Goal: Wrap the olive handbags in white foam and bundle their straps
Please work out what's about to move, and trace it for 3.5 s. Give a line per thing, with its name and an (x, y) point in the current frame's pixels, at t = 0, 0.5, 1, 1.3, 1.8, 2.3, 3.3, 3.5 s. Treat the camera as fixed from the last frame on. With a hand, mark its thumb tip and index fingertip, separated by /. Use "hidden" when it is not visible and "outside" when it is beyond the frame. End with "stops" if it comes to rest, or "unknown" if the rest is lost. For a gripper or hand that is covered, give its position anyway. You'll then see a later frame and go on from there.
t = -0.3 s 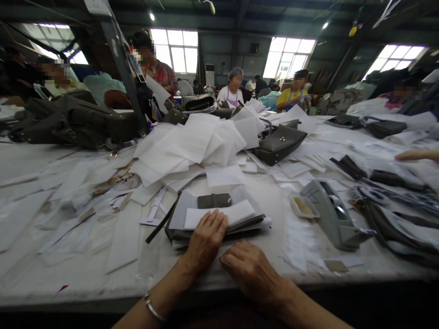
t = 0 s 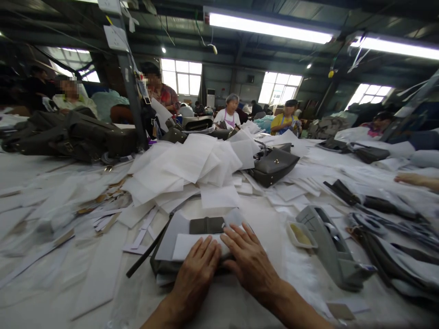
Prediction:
left hand: (215, 263)/(222, 247) (217, 261)/(225, 246) (220, 261)/(227, 247) (223, 266)/(227, 248) (218, 261)/(227, 246) (218, 261)/(227, 246) (209, 256)/(220, 240) (204, 260)/(219, 247)
right hand: (229, 260)/(219, 240) (252, 257)/(230, 242) (245, 253)/(230, 244) (244, 254)/(233, 245) (236, 259)/(230, 241) (242, 256)/(228, 242) (226, 250)/(220, 241) (225, 271)/(223, 248)

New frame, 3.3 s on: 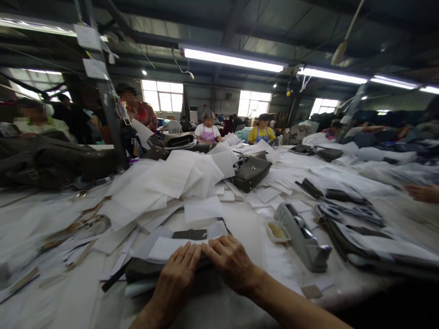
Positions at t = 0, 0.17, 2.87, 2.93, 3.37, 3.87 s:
left hand: (192, 266)/(202, 249) (187, 271)/(202, 255) (190, 274)/(204, 259) stops
right hand: (209, 257)/(203, 249) (207, 276)/(204, 255) unknown

